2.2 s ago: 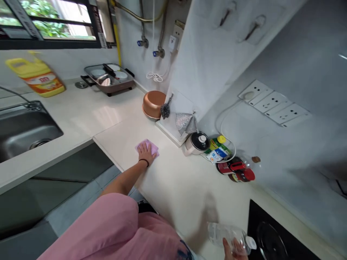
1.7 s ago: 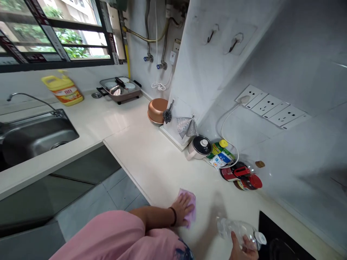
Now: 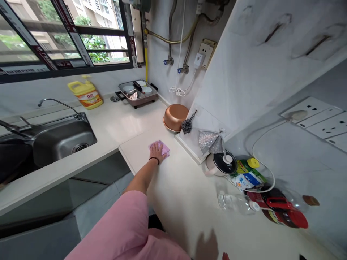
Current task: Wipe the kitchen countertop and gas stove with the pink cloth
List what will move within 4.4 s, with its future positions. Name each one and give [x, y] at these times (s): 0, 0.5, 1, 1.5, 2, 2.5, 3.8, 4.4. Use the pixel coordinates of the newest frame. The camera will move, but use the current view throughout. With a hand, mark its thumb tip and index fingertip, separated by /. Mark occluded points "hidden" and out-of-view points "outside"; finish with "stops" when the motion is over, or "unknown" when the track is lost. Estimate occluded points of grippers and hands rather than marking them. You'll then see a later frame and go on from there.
pink cloth: [160, 149] [158, 173] [196, 226] [201, 200] [213, 183] [225, 255] [227, 224] [236, 204]
clear plastic bottle with white cap: [237, 203] [237, 203] [237, 203] [237, 203] [237, 203] [237, 203] [222, 196] [219, 197]
left hand: [167, 154]/[161, 145] [166, 179]/[160, 168] [189, 213]/[192, 204] [156, 188]/[159, 178] [157, 191]/[161, 179] [160, 190]/[161, 178] [227, 205]/[227, 182] [177, 205]/[179, 191]

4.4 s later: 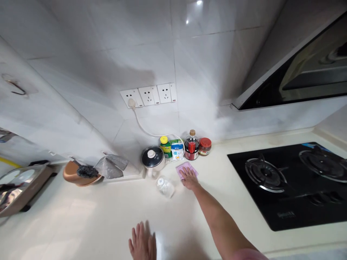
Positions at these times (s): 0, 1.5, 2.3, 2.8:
pink cloth: [187, 171] [220, 158] [250, 206] [234, 221]
left hand: [148, 236]/[141, 223] [151, 244]/[145, 227] stops
right hand: [183, 180]/[181, 171] [215, 162]/[215, 156] [244, 216]/[242, 200] [225, 234]/[224, 217]

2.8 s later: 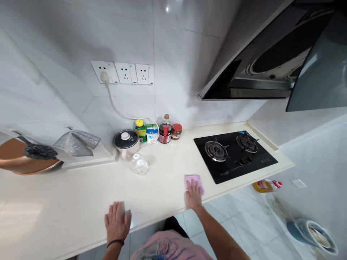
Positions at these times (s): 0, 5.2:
pink cloth: [194, 183] [233, 170]
left hand: [125, 212]/[120, 203] [146, 165]/[133, 165]
right hand: [187, 193]/[187, 183] [227, 173]/[228, 167]

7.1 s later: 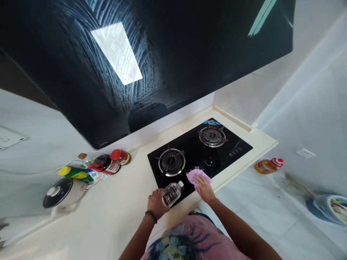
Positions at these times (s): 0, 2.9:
clear plastic bottle with white cap: [172, 194] [123, 206]
left hand: [167, 209]/[164, 194] [127, 218]/[122, 220]

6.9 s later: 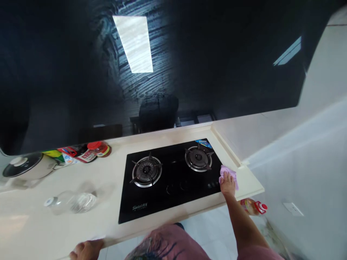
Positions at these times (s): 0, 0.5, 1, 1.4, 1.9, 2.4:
pink cloth: [228, 177] [186, 199] [228, 196] [158, 216] [196, 206] [115, 231]
right hand: [222, 178]/[225, 173] [184, 209]/[181, 198] [224, 196]/[222, 193] [158, 227]/[154, 221] [195, 214]/[193, 208] [119, 243]/[113, 237]

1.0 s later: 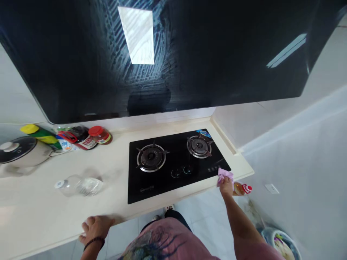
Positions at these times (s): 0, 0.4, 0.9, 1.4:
pink cloth: [225, 178] [164, 196] [198, 187] [124, 211]
right hand: [222, 178]/[220, 176] [165, 205]/[160, 201] [198, 193]/[195, 189] [129, 220]/[123, 215]

